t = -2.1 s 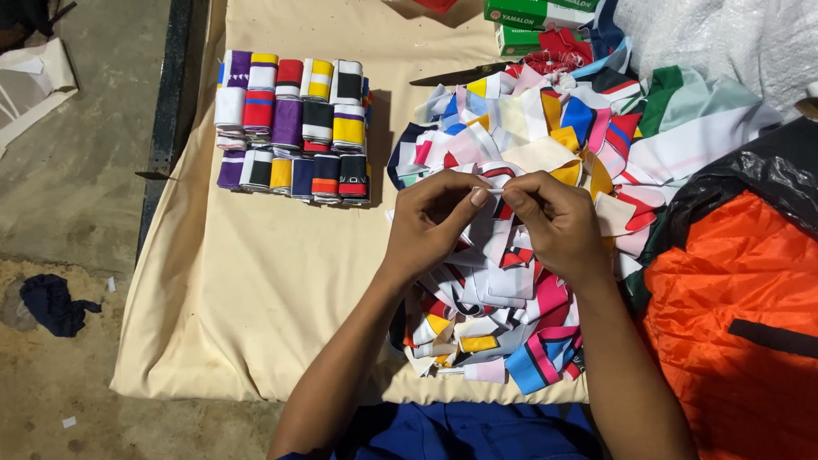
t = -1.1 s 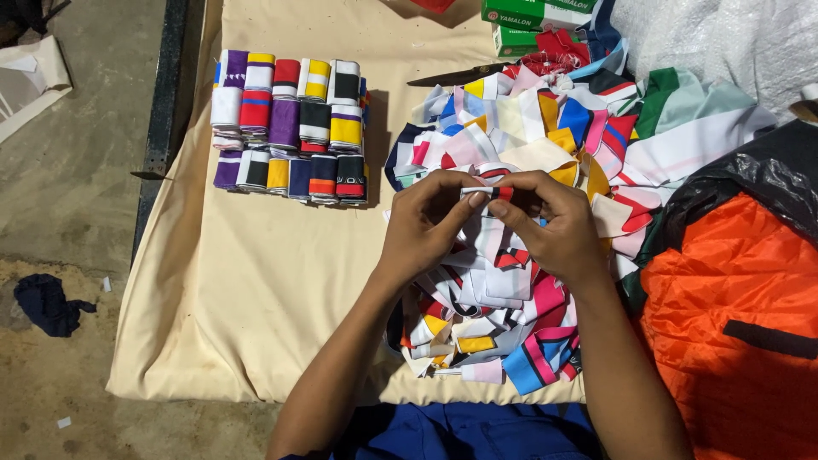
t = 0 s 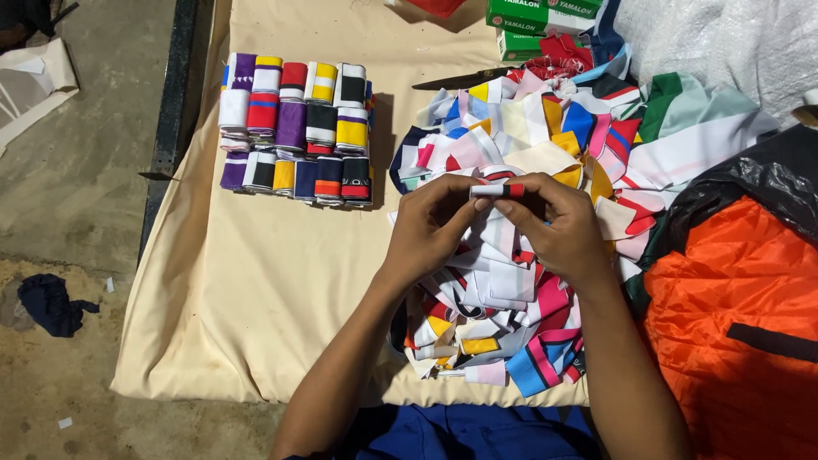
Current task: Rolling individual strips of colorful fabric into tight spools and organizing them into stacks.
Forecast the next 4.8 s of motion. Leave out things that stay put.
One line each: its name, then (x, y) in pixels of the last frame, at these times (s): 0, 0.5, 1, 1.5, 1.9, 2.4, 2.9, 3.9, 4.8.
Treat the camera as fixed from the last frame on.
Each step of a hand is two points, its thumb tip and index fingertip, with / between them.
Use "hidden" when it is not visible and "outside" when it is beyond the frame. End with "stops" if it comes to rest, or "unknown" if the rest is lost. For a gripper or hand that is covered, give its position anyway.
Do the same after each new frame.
white fabric strip roll with black and red stripes: (497, 190) (497, 203) (501, 215) (495, 202) (501, 190) (523, 180) (511, 182) (505, 212) (497, 199)
left hand: (484, 195)/(489, 182) (481, 197)/(489, 184) (470, 199)/(492, 192) (479, 196)/(489, 185) (487, 192)/(489, 159) (505, 193)/(496, 152) (497, 196)/(498, 182) (483, 195)/(501, 190) (491, 194)/(492, 170)
right hand: (501, 200)/(497, 190) (509, 199)/(502, 184) (524, 202)/(512, 196) (516, 199)/(502, 166) (507, 209)/(506, 190) (523, 197)/(519, 183) (511, 200)/(512, 189) (530, 204)/(514, 193) (516, 201)/(511, 192)

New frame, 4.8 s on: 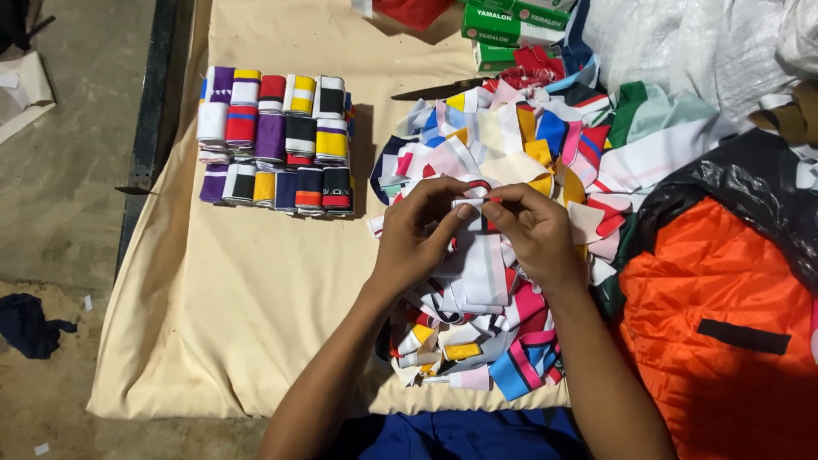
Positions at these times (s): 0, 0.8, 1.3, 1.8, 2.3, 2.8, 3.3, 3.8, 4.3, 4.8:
left hand: (469, 206)/(469, 183) (481, 213)/(481, 205) (489, 228)/(468, 182) (469, 209)/(468, 199) (458, 211)/(468, 197) (471, 216)/(470, 202) (463, 210)/(458, 177) (466, 207)/(469, 198) stops
right hand: (494, 212)/(490, 203) (499, 201)/(489, 197) (483, 213)/(472, 205) (486, 212)/(481, 201) stops

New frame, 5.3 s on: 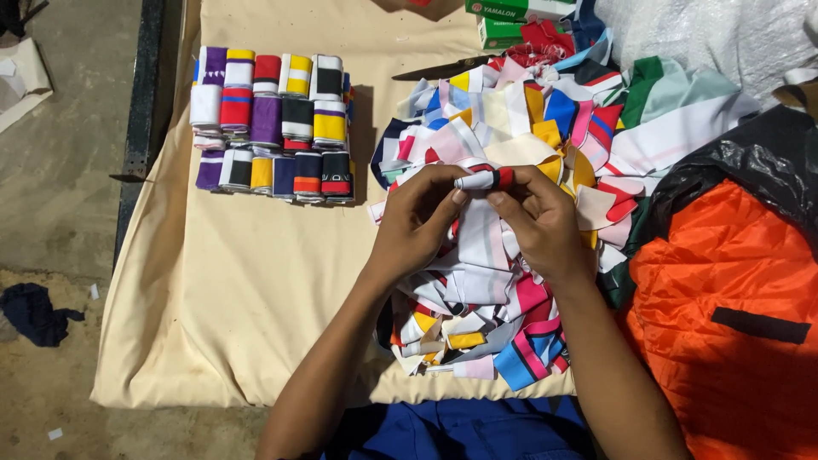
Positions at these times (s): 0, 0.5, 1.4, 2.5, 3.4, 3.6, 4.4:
white fabric strip roll with black and red stripes: (483, 180) (471, 197) (492, 188) (479, 185) (484, 192) (477, 190) (479, 205)
left hand: (460, 191)/(470, 176) (479, 211)/(461, 140) (473, 196)/(472, 184) (469, 199)/(468, 183) (478, 206)/(475, 188) (473, 197)/(473, 180) (450, 190)/(477, 183)
right hand: (493, 200)/(488, 187) (488, 204)/(482, 187) (490, 193)/(493, 169) (496, 201)/(495, 201) (494, 196)/(491, 187) (486, 204)/(485, 192) (499, 198)/(489, 195)

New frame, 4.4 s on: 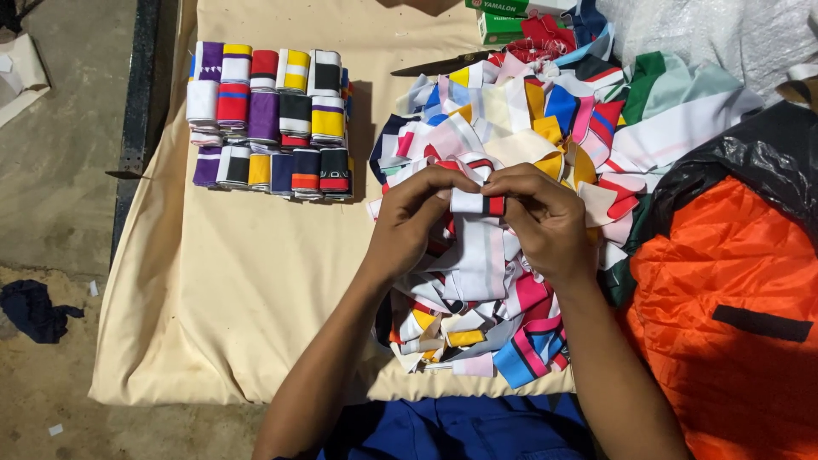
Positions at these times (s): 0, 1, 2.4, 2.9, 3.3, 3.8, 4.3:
white fabric strip roll with black and red stripes: (478, 202) (475, 187) (479, 183) (476, 201) (476, 189) stops
left hand: (448, 187)/(477, 179) (468, 194)/(467, 178) (472, 201)/(463, 185) (446, 190)/(465, 180) (468, 193)/(470, 174) (468, 187)/(472, 175) (467, 193)/(465, 178)
right hand: (498, 194)/(489, 191) (490, 192)/(486, 177) (487, 189)/(486, 184) (495, 196)/(488, 184) (492, 197)/(498, 153) (487, 200)/(482, 185) (487, 201)/(482, 188)

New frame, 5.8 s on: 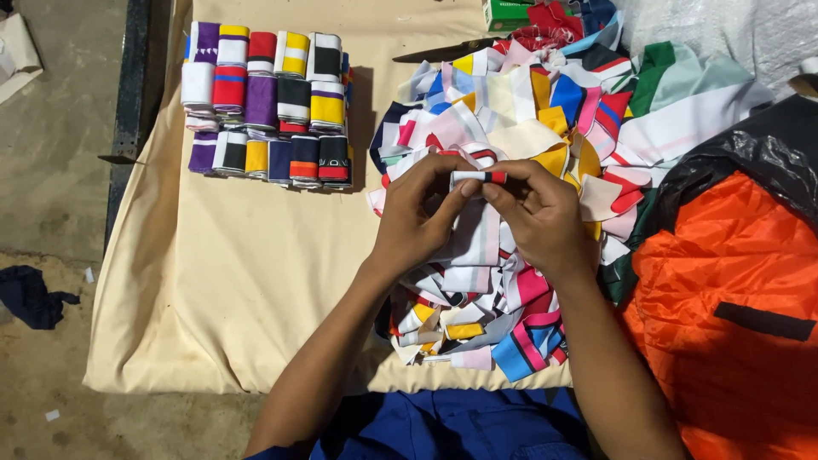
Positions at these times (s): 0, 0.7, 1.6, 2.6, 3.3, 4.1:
left hand: (475, 182)/(476, 166) (472, 191)/(475, 173) (476, 191)/(476, 161) (473, 185)/(473, 166) (468, 182)/(470, 161) (460, 173)/(468, 158)

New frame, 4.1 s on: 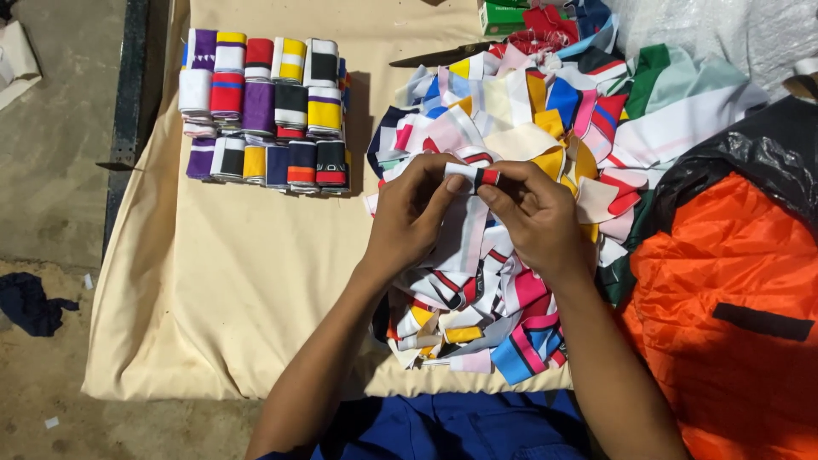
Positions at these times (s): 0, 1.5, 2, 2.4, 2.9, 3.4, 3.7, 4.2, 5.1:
white fabric strip roll with black and red stripes: (472, 176) (475, 177) (478, 180) (476, 184) (476, 176) (475, 180) (477, 187) (473, 179) (252, 176)
left hand: (457, 176)/(464, 161) (465, 182)/(468, 162) (460, 183)/(461, 155) (464, 189)/(461, 154) (463, 180)/(466, 158) (464, 188)/(468, 165) (437, 179)/(464, 158) (467, 188)/(465, 173) (232, 211)/(226, 201)
right hand: (490, 191)/(487, 172) (485, 192)/(484, 169) (489, 189)/(486, 174) (503, 191)/(489, 179) (490, 191)/(491, 157) (485, 199)/(483, 175) (502, 203)/(487, 182) (496, 185)/(498, 152) (260, 155)/(248, 147)

